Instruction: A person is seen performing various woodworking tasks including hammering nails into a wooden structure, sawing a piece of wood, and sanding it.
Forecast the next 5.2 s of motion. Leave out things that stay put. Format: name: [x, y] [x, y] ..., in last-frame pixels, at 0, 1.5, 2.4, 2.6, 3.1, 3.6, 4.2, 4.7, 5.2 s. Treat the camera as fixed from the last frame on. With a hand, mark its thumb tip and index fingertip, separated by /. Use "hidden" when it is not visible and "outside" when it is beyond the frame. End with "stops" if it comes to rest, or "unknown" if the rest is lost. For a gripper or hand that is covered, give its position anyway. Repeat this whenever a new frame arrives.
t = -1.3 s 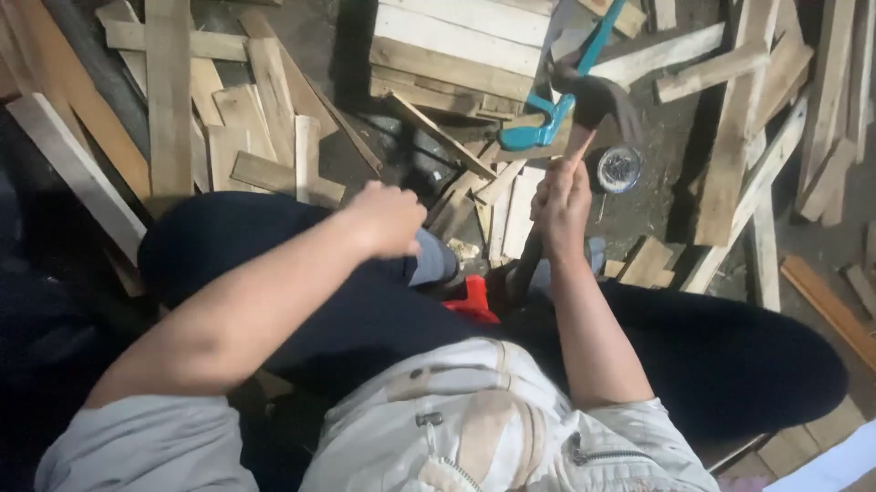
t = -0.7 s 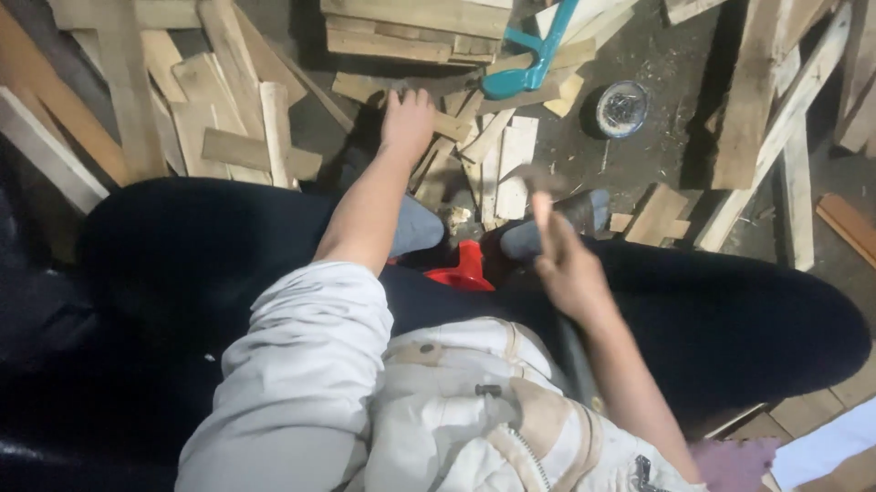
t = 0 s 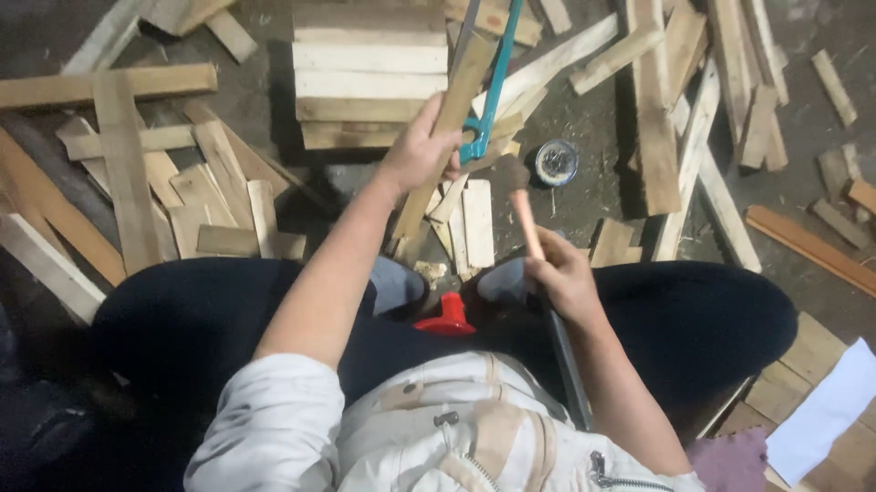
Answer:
claw hammer: [545, 273] [590, 234] [567, 231] [561, 233] [584, 238] [597, 238] [577, 235] [556, 244] [560, 240]
tan wooden slat: [441, 141] [478, 178] [473, 177] [472, 179] [483, 199] [473, 173] [470, 167] [472, 174] [467, 189]
left hand: [459, 137]/[459, 91] [515, 161]/[497, 173] [510, 164]/[494, 180] [516, 176]/[497, 189] [504, 179]/[487, 203] [517, 161]/[503, 195] [489, 171]/[465, 174] [499, 183]/[490, 180] [495, 165]/[475, 190]
right hand: [525, 261]/[526, 229] [567, 202]/[557, 175] [544, 211]/[544, 194] [542, 214]/[541, 199] [571, 224]/[573, 211] [594, 213]/[589, 195] [563, 216]/[559, 197] [546, 219]/[550, 208] [548, 217]/[554, 216]

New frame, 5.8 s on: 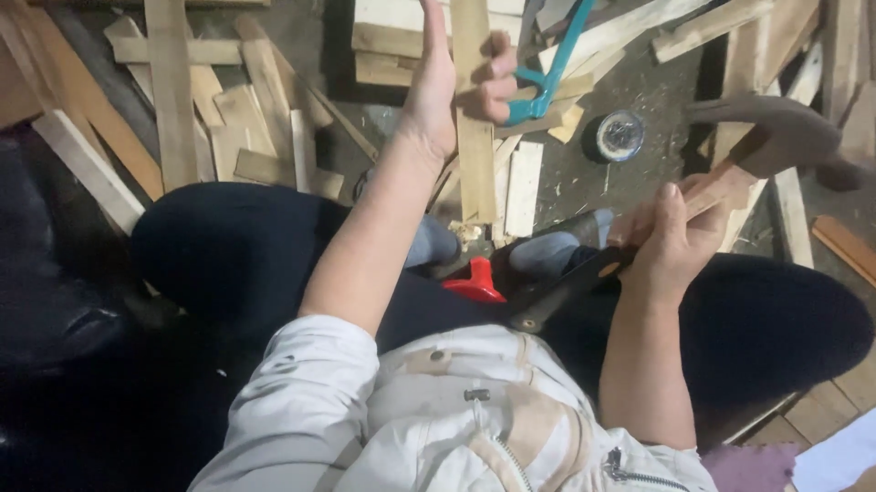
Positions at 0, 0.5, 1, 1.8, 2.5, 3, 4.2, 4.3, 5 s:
claw hammer: [671, 223] [590, 198] [547, 196] [563, 213] [597, 225] [585, 220] [623, 210] stops
tan wooden slat: [474, 96] [432, 77] [434, 29] [599, 198] [440, 46] [466, 62] [531, 111] [530, 111] [532, 118]
left hand: [424, 5]/[501, 53] outside/[410, 31] outside [626, 220]/[620, 175] outside outside/[519, 1] [535, 121]/[533, 107] [538, 127]/[532, 109] [549, 136]/[537, 121]
right hand: [674, 185]/[683, 194] [575, 179]/[587, 166] [529, 181]/[537, 154] [542, 180]/[554, 208] [601, 195]/[585, 235] [565, 203]/[567, 215] [623, 176]/[612, 174] stops

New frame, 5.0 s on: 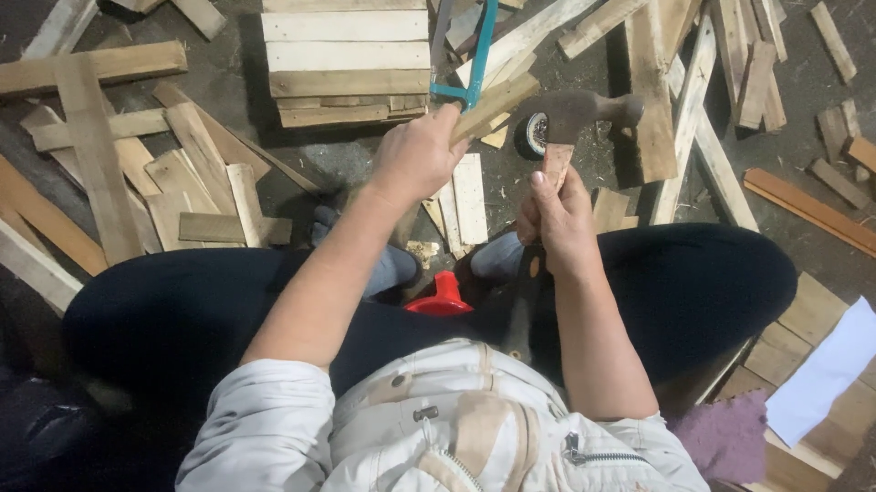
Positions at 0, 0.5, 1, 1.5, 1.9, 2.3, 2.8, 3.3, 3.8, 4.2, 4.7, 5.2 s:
claw hammer: [547, 205] [544, 208] [548, 206] [547, 210] [542, 217] [534, 218] [530, 220] [530, 222] [566, 215] [553, 210] [530, 211] [532, 210]
tan wooden slat: [449, 134] [434, 138] [447, 144] [453, 156] [438, 163] [420, 172] [416, 172] [412, 175] [398, 124] [385, 120] [416, 142] [428, 151]
left hand: [467, 147]/[455, 135] [455, 151]/[445, 143] [470, 151]/[456, 145] [477, 167]/[467, 168] [464, 174]/[453, 180] [446, 186]/[436, 183] [443, 192]/[432, 187] [438, 196]/[420, 194] [427, 141]/[415, 138] [416, 126]/[403, 118] [433, 148]/[426, 151] [452, 156]/[436, 160]
right hand: [535, 173]/[535, 171] [529, 174]/[532, 177] [538, 173]/[540, 176] [535, 174]/[535, 174] [526, 187]/[529, 198] [517, 193]/[522, 205] [518, 194]/[523, 204] [512, 197]/[515, 203] [553, 188]/[561, 193] [537, 186]/[553, 197] [512, 188]/[518, 189] [515, 185]/[518, 189]

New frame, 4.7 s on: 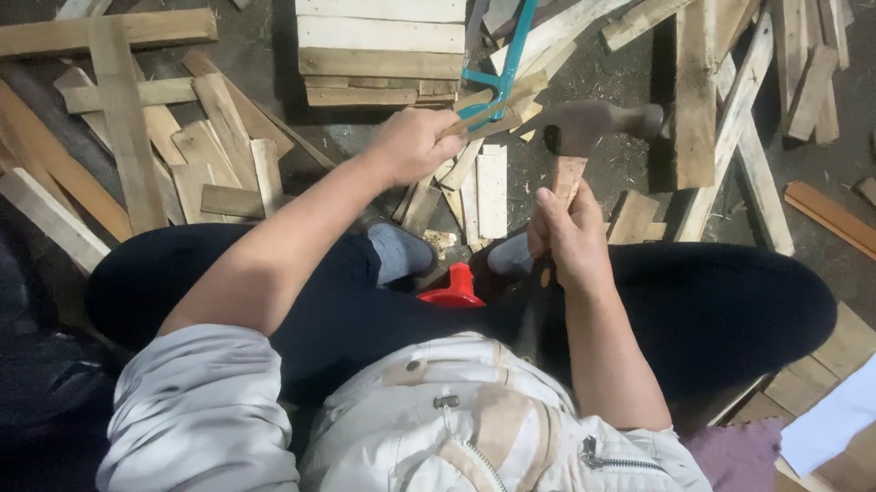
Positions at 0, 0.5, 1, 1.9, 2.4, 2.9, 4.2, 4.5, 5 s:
claw hammer: [558, 216] [560, 215] [563, 214] [568, 223] [559, 216] [581, 208] [565, 191] stops
tan wooden slat: [445, 133] [456, 143] [459, 145] [463, 165] [458, 152] [319, 90] [376, 85] stops
left hand: [462, 141]/[454, 143] [481, 151]/[465, 153] [485, 152]/[465, 155] [486, 176]/[473, 189] [488, 157]/[463, 153] [279, 35]/[293, 52] [374, 84]/[375, 96] [376, 82]/[380, 99] [377, 86]/[382, 99]
right hand: [542, 191]/[548, 192] [545, 188]/[548, 191] [551, 188]/[552, 194] [573, 187]/[556, 218] [547, 186]/[547, 181] [570, 182]/[582, 194] [549, 168]/[567, 180] stops

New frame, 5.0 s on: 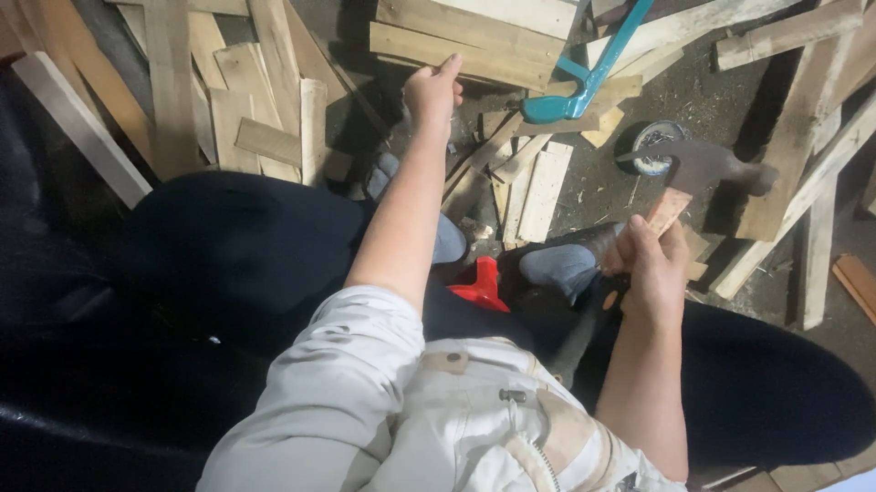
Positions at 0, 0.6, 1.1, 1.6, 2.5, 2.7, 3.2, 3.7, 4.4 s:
claw hammer: [645, 246] [621, 250] [567, 166] [560, 159] [558, 160] [574, 152] [566, 155] [562, 159] [471, 85]
left hand: [458, 59]/[458, 75] [456, 56]/[456, 74] [456, 53]/[455, 74] [457, 56]/[452, 76] [456, 49]/[454, 69] [453, 52]/[451, 71] [466, 50]/[461, 69] [462, 50]/[454, 69] [460, 46]/[438, 60]
right hand: [636, 217]/[652, 235] [614, 206]/[619, 185] [566, 133]/[565, 126] [556, 130]/[558, 122] [555, 127]/[560, 114] [582, 121]/[577, 108] [573, 123]/[564, 118] [562, 136]/[562, 124] [443, 68]/[441, 27]

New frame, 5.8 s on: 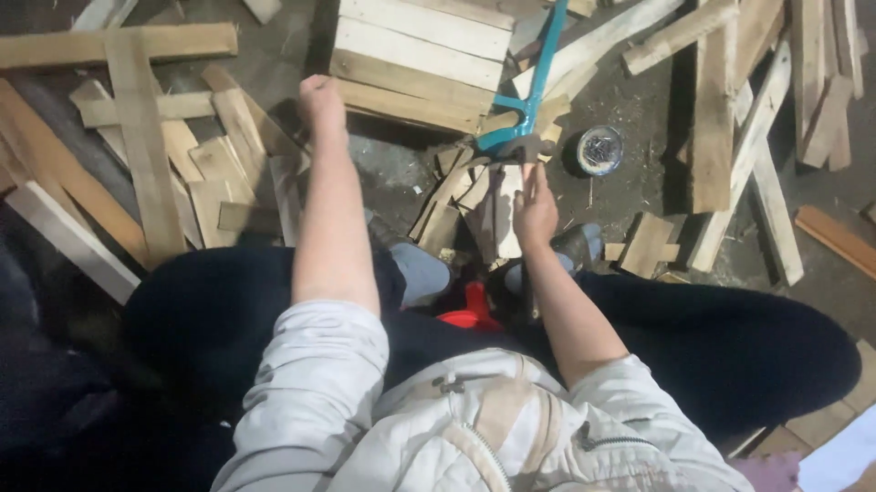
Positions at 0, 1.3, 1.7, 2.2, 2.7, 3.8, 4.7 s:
left hand: [332, 85]/[332, 79] [330, 93]/[324, 72] [331, 93]/[321, 76] [336, 104]/[327, 82] [337, 103]/[325, 101] stops
right hand: [521, 196]/[542, 164] [491, 139]/[499, 124] [480, 120]/[490, 120] [479, 121]/[496, 106] [487, 108]/[488, 110] [455, 96]/[472, 97] [460, 90]/[471, 93]

